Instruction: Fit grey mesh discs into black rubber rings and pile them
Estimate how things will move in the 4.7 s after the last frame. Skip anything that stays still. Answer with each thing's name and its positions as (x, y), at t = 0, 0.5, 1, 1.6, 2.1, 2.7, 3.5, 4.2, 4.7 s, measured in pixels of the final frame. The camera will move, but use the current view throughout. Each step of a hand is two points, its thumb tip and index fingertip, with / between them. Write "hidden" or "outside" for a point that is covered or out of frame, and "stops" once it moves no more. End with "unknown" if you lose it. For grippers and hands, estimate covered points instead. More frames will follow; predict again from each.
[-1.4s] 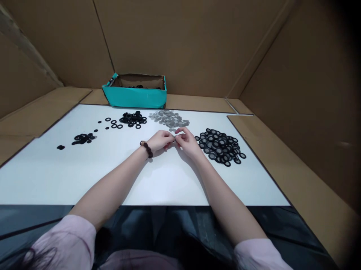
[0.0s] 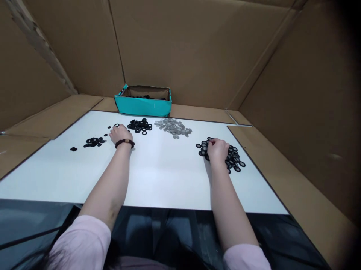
black rubber ring: (147, 134) (166, 136) (184, 138) (183, 138) (181, 138) (182, 139) (181, 143) stops
grey mesh disc: hidden hidden hidden hidden (176, 133) (179, 138) (181, 142) stops
left hand: (125, 131)/(126, 130) (141, 126)/(140, 124) (171, 128)/(173, 128) (170, 127)/(172, 128) (174, 134)/(178, 134) (177, 140)/(181, 139) (179, 142)/(180, 144) (181, 146)/(179, 149) (183, 145)/(178, 148)
right hand: (212, 142)/(208, 143) (188, 137)/(187, 139) (186, 136)/(185, 140) (185, 136)/(185, 140) (181, 137)/(183, 140) (180, 141)/(182, 143) (180, 143)/(183, 145) (182, 141)/(187, 149) (180, 140)/(185, 148)

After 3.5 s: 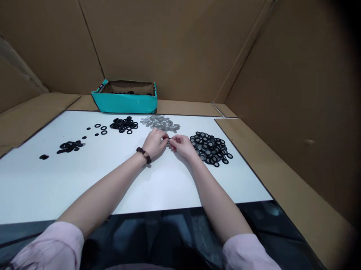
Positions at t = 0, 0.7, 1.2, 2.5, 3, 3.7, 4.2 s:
right hand: (168, 140)/(171, 142) (169, 138)/(175, 146) (167, 137)/(173, 145) (168, 138)/(172, 145) (168, 140)/(173, 147) (169, 137)/(169, 135) (168, 138)/(169, 136)

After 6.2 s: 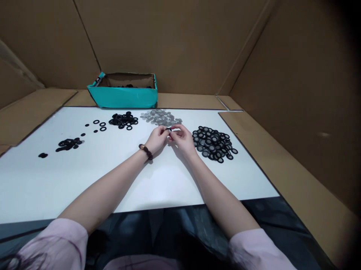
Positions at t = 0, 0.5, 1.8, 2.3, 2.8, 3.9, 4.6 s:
black rubber ring: (169, 130) (171, 136) (172, 138) hidden hidden hidden hidden
left hand: (169, 132)/(167, 134) (170, 138)/(171, 139) (172, 139)/(174, 140) (124, 123)/(123, 121) (134, 118)/(135, 120) (156, 117)/(159, 117) (163, 134)/(166, 132)
right hand: (171, 132)/(171, 129) (172, 137)/(165, 135) (171, 138)/(166, 138) (203, 131)/(198, 131) (178, 130)/(176, 131) (171, 130)/(173, 135) (166, 134)/(168, 138)

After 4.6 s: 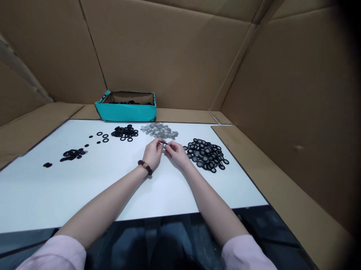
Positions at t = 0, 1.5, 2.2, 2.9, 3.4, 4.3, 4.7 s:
black rubber ring: (165, 145) (166, 148) (164, 153) (166, 152) (165, 148) stops
grey mesh disc: (162, 143) (166, 147) (164, 152) (166, 152) (165, 148) stops
left hand: (161, 145)/(165, 143) (166, 148)/(163, 152) (163, 152)/(159, 155) (166, 152)/(163, 155) (166, 147)/(162, 153) stops

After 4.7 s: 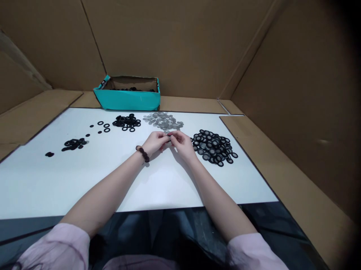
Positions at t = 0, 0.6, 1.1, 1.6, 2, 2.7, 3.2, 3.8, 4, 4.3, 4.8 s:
black rubber ring: (107, 130) (107, 130) (107, 130) (107, 130) (107, 130) (107, 130) (120, 126) (137, 122) (163, 132) (174, 130) (172, 130)
left hand: (171, 139)/(166, 142) (168, 138)/(166, 141) (173, 143)/(169, 146) (173, 143)/(168, 145) (173, 144)/(169, 146) (173, 145)/(169, 148) (116, 123)/(113, 122) (139, 124)/(138, 122) (163, 131)/(162, 130) (160, 121)/(162, 122) (160, 121)/(162, 122)
right hand: (170, 137)/(168, 136) (169, 138)/(169, 135) (170, 141)/(168, 140) (170, 142)/(168, 138) (169, 142)/(167, 138) (168, 141)/(167, 142) (220, 145)/(218, 146) (167, 133)/(167, 134) (165, 132)/(165, 135) (176, 132)/(177, 135) (175, 131)/(175, 135)

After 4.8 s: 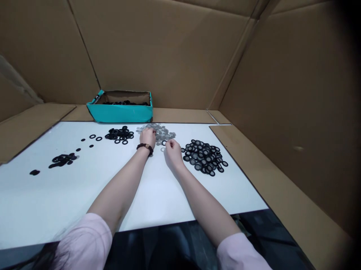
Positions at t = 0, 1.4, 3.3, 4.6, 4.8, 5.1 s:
black rubber ring: (164, 143) (165, 142) (159, 151) (157, 157) (158, 158) (158, 154)
left hand: (154, 133)/(156, 133) (152, 131)/(155, 131) (158, 150)/(159, 153) (159, 157)/(154, 161) (158, 158)/(154, 161) (158, 154)/(152, 156)

